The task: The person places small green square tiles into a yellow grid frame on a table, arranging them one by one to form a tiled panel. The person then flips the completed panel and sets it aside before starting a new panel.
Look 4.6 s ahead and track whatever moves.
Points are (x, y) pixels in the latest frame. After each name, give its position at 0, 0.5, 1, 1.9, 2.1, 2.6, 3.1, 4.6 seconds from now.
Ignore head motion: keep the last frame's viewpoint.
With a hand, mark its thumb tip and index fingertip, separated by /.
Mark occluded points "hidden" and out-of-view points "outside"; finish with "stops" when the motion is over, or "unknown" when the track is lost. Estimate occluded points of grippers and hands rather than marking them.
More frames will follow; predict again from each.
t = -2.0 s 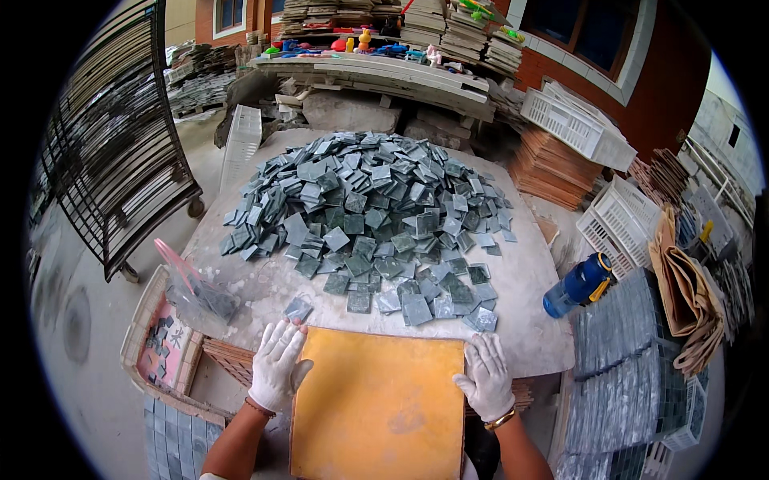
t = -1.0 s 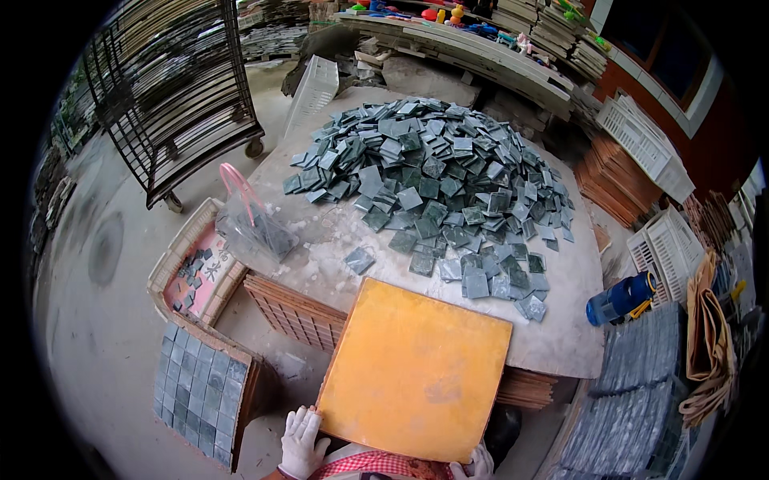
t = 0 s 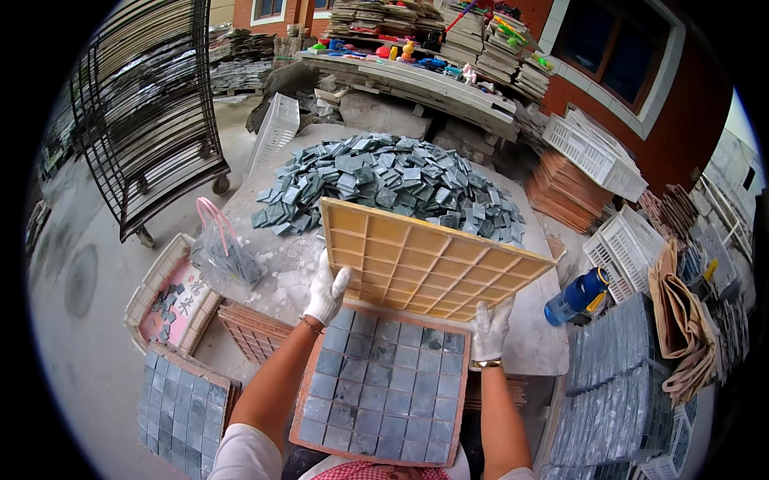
yellow grid frame: (427, 264) (416, 252) stops
brown tray filled with tiles: (384, 386) (384, 386) (384, 386) (384, 386) (384, 386) (387, 389) (390, 388) (184, 422)
left hand: (349, 269)/(334, 244) (357, 271)/(349, 252) (376, 358)/(369, 321) (345, 432)/(339, 394) (342, 428)/(335, 391) (311, 459)/(297, 423) (358, 398)/(346, 361) (171, 464)/(179, 457)
right hand: (477, 304)/(511, 286) (468, 288)/(483, 280) (380, 347)/(398, 313) (385, 364)/(409, 335) (376, 371)/(399, 340) (451, 455)/(470, 437) (462, 437)/(452, 435) (212, 390)/(225, 381)

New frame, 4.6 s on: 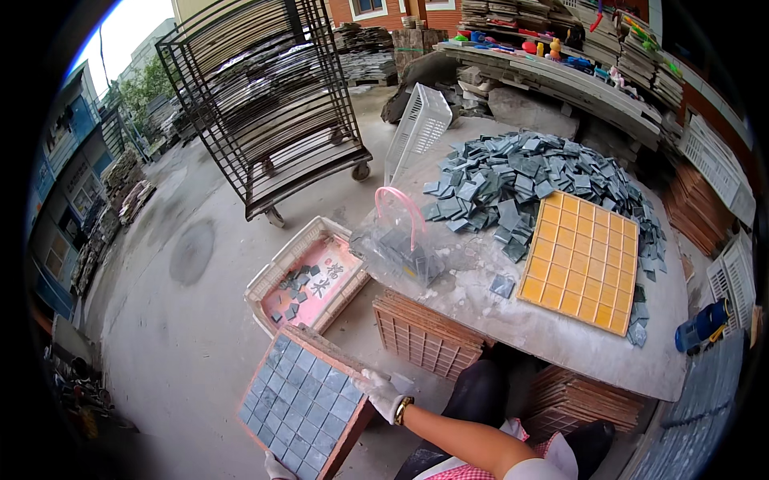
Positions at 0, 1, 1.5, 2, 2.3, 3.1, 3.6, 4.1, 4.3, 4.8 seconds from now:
yellow grid frame: (583, 262) (583, 262) (583, 262) (583, 262) (583, 262) (585, 265) (563, 351) (550, 354) stops
brown tray filled with tiles: (303, 406) (277, 394) (305, 375) stops
left hand: (269, 441)/(280, 435) (249, 427)/(261, 430) (305, 382)/(306, 393) (509, 407)/(508, 402) (524, 399)/(523, 395) (535, 279)/(519, 261) (473, 392)/(473, 373) (467, 384)/(462, 370) (482, 286)/(471, 264) (483, 186)/(472, 185)
right hand: (352, 380)/(363, 370) (477, 395)/(461, 391) (514, 416)/(514, 414) (503, 455)/(504, 454) (510, 453)/(509, 453) (621, 310)/(627, 306) (608, 409)/(607, 405) (589, 408)/(589, 405) (594, 406)/(602, 401) (579, 420)/(604, 403)

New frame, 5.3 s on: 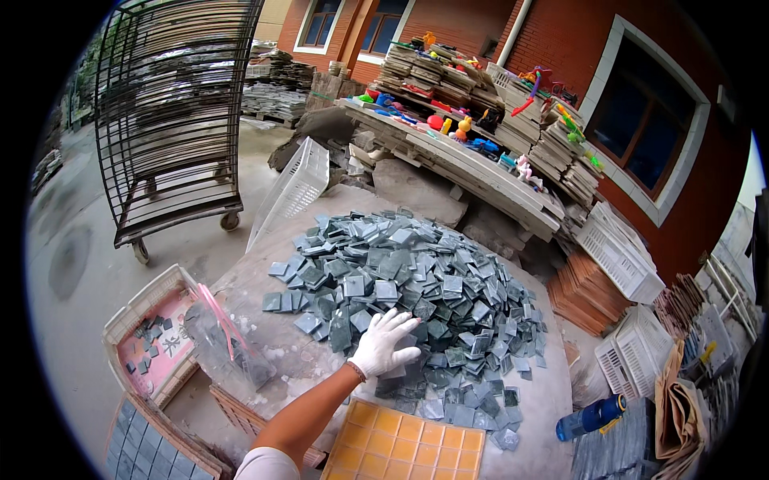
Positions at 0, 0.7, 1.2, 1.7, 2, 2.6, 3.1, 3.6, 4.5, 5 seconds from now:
left hand: (417, 352)/(417, 320) (356, 327)/(355, 314) (385, 347)/(367, 327) (380, 348)/(380, 346) (380, 356)/(378, 348) (406, 457)/(411, 439) outside outside outside outside
right hand: outside/(481, 479) (442, 338)/(467, 328) (445, 347)/(463, 335) (400, 353)/(414, 335) (410, 357)/(427, 345) (409, 454)/(417, 429) outside outside outside outside

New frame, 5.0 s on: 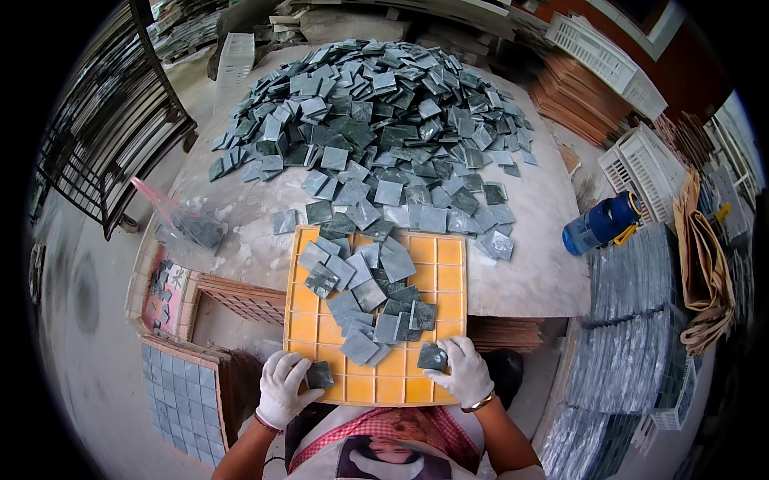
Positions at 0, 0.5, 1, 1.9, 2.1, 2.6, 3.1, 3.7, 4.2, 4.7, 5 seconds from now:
green square tile: (318, 374) (300, 386) stops
green square tile: (433, 356) (451, 389) (446, 388) hidden hidden hidden hidden hidden hidden (448, 387) (448, 387)
green square tile: hidden hidden hidden (319, 377) (324, 393) (324, 382) (333, 388) hidden hidden hidden hidden
green square tile: hidden (388, 328) (388, 328) (417, 372) (423, 385) (426, 377) (420, 393) stops
green square tile: hidden hidden hidden hidden hidden hidden (369, 348) (369, 348) (355, 372) (358, 389) (362, 389)
green square tile: hidden hidden hidden (388, 327) (388, 327) (388, 327) (388, 327) (388, 327) (395, 342) (390, 388) (387, 390)
left hand: (316, 393)/(308, 363) (302, 406)/(291, 374) (302, 402)/(296, 369) (317, 382)/(319, 371) (321, 395)/(325, 385) (322, 391)/(320, 369) (333, 403)/(334, 377) (364, 381)/(356, 352) (360, 387)/(357, 361) (352, 406)/(352, 376) (355, 405)/(355, 380)
right hand: (427, 374)/(441, 342) (447, 405)/(456, 377) (440, 402)/(443, 375) (423, 375)/(425, 364) (426, 399)/(426, 384) (432, 385)/(434, 371) (423, 408)/(423, 379) (422, 401)/(419, 371) (402, 346)/(402, 323) (393, 398)/(392, 372) (388, 405)/(389, 377)

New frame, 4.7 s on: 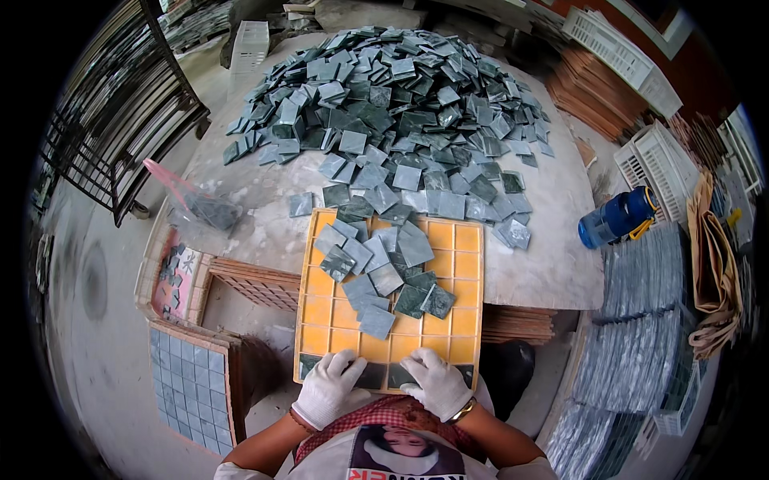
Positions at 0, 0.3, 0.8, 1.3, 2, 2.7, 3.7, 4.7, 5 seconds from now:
green square tile: (376, 322) (376, 322) (373, 320) (373, 318) (376, 344) stops
green square tile: hidden hidden hidden (411, 335) (404, 351) stops
green square tile: (359, 292) (359, 292) (359, 292) (359, 292) (359, 292) (359, 292) (359, 292) (343, 339) (343, 350)
green square tile: (439, 302) (439, 302) (439, 302) (439, 302) (439, 302) (439, 302) (439, 302) (433, 350) (435, 350)
left hand: (363, 393)/(365, 363) (366, 392)/(367, 367) (361, 336)/(363, 306) (365, 322)/(365, 304) (368, 362)/(371, 334) (367, 360)/(376, 339) (340, 390)/(337, 383) (342, 358)/(338, 324) (333, 361)/(339, 344)
right hand: (405, 386)/(406, 359) (399, 393)/(402, 365) (377, 342)/(382, 307) (413, 335)/(410, 316) (407, 360)/(407, 334) (411, 348)/(416, 330) (460, 350)/(464, 338) (432, 368)/(438, 339) (437, 362)/(442, 337)

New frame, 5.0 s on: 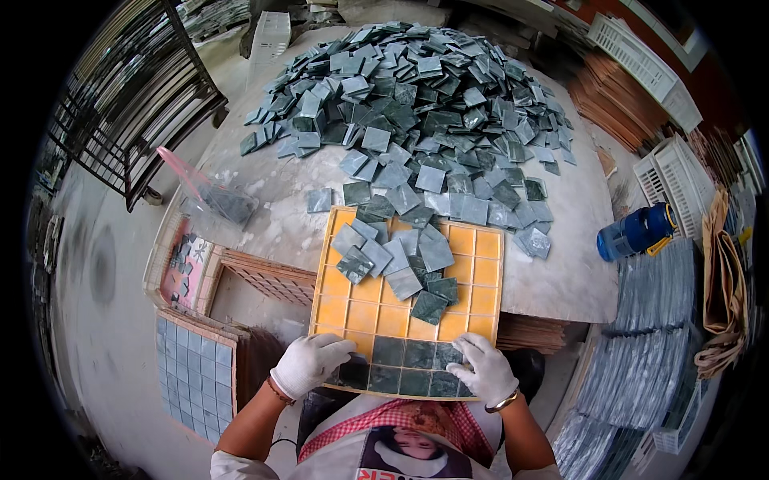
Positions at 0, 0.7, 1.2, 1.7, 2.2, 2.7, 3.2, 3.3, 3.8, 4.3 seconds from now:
green square tile: (404, 283) (404, 282) (356, 292) (326, 342) stops
green square tile: (429, 307) (431, 314) (479, 353) stops
green square tile: (442, 290) (442, 290) (442, 290) (442, 290) (445, 291) (480, 320) (479, 330) stops
green square tile: hidden hidden (423, 283) (423, 283) (423, 283) (426, 284) (321, 311) (324, 312) (337, 313) hidden
left hand: (343, 362)/(350, 344) (398, 326)/(391, 296) (350, 305)/(358, 283) (323, 359)/(316, 327) (352, 336)/(349, 314) (414, 301)/(422, 265) (319, 332)/(320, 298) (320, 331)/(323, 298) (332, 335)/(330, 306) (356, 340)/(343, 302)
right hand: (449, 368)/(455, 343) (435, 318)/(448, 297) (481, 347)/(484, 336) (469, 365)/(479, 343) (435, 309)/(461, 281) (474, 336)/(482, 301) (480, 342)/(479, 315) (479, 343)/(478, 316) (381, 384)/(389, 335) (412, 358)/(412, 342)

